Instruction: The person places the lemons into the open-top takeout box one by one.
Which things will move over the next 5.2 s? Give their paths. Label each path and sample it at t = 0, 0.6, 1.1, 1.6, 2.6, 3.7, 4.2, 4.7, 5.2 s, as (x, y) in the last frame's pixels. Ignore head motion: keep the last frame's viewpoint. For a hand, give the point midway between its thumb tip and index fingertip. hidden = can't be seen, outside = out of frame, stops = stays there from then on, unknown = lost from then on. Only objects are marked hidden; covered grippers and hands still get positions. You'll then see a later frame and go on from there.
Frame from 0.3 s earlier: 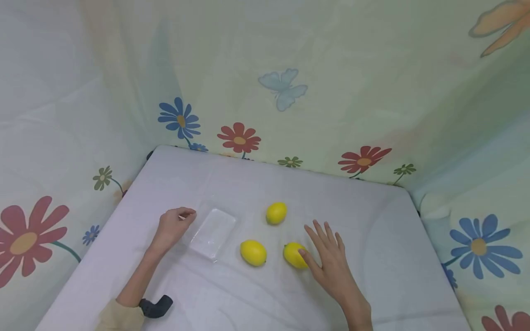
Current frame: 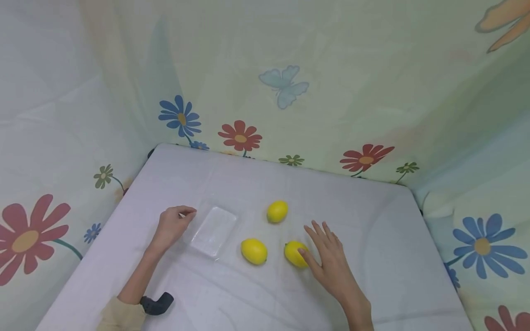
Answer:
yellow lemon: (297, 254) (296, 253) (295, 253) (247, 237) (203, 236) stops
yellow lemon: (254, 251) (254, 251) (254, 251) (254, 251) (254, 251) (254, 251) (253, 248) (253, 250) (252, 239)
right hand: (313, 240) (302, 251) (299, 250) (252, 235) (208, 232) (241, 237) (259, 247) (259, 249) (259, 239)

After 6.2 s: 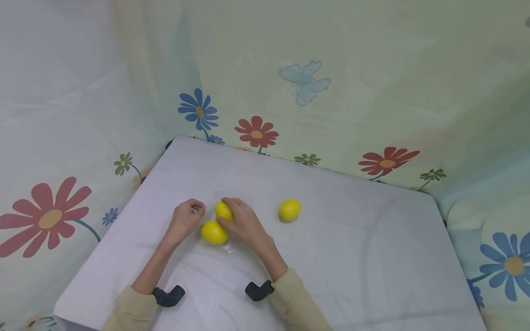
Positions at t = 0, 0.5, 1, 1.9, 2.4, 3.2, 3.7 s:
yellow lemon: (290, 210) (290, 210) (290, 210) (290, 210) (290, 209) (259, 218) (235, 223)
right hand: (232, 209) (228, 212) (233, 214) (288, 210) (294, 208) (263, 220) (238, 227)

